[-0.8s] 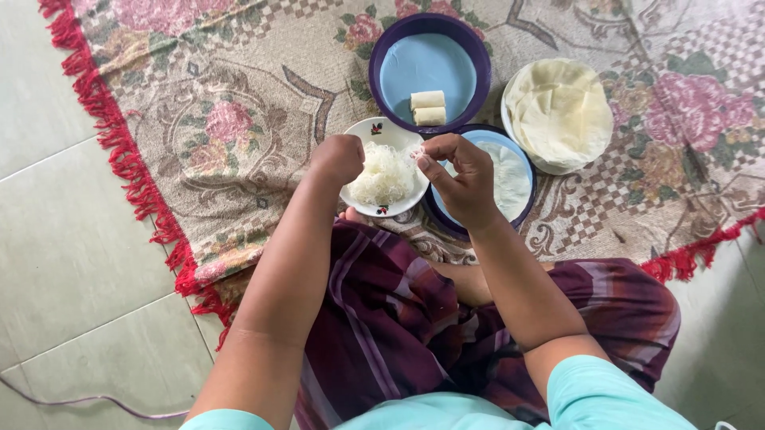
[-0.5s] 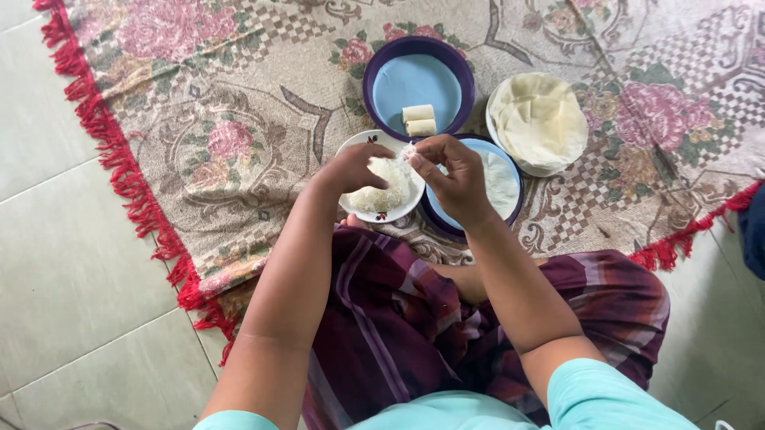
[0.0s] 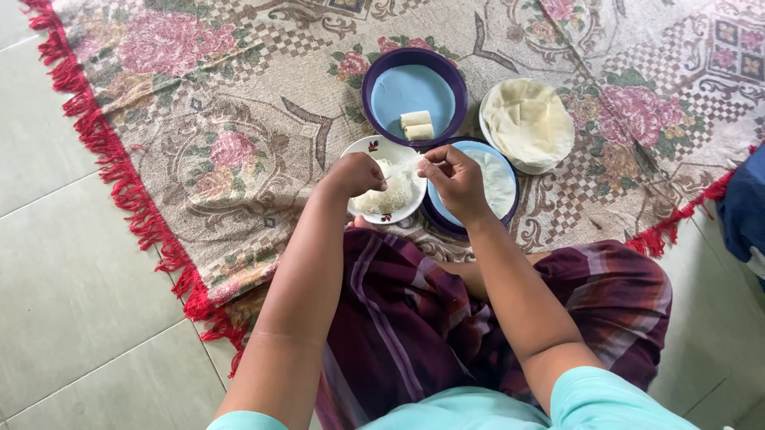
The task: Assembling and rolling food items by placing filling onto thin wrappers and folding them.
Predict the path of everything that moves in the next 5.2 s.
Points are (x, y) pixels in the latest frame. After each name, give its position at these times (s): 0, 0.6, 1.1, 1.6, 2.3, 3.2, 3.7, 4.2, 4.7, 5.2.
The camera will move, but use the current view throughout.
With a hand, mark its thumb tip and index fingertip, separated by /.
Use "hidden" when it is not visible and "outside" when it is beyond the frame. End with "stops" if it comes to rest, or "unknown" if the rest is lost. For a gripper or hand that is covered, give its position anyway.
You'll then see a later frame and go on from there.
left hand: (386, 189)/(385, 181) (376, 196)/(365, 179) (371, 174)/(366, 171) (498, 220)/(495, 182) (491, 200)/(489, 197) (481, 211)/(478, 204) (479, 213)/(478, 204) (485, 209)/(485, 201) stops
right hand: (420, 163)/(422, 159) (446, 154)/(445, 155) (460, 163)/(457, 161) (511, 190)/(511, 186) (526, 194)/(522, 194) (514, 203)/(505, 195) (501, 207)/(499, 205) (521, 188)/(515, 182) (524, 189)/(524, 178) (525, 189)/(530, 168)

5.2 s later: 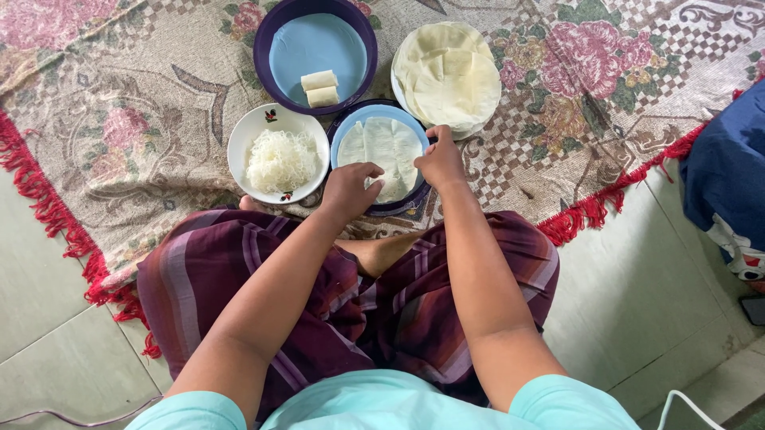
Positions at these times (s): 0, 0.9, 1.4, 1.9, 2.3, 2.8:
left hand: (378, 182)/(381, 173) (388, 180)/(396, 146) (382, 175)/(395, 156) (374, 171)/(381, 159) (370, 176)/(374, 163) (356, 166)/(348, 143)
right hand: (421, 163)/(429, 138) (402, 158)/(406, 131) (400, 162)/(404, 132) (403, 164)/(401, 133) (390, 180)/(379, 143) (390, 184)/(380, 144)

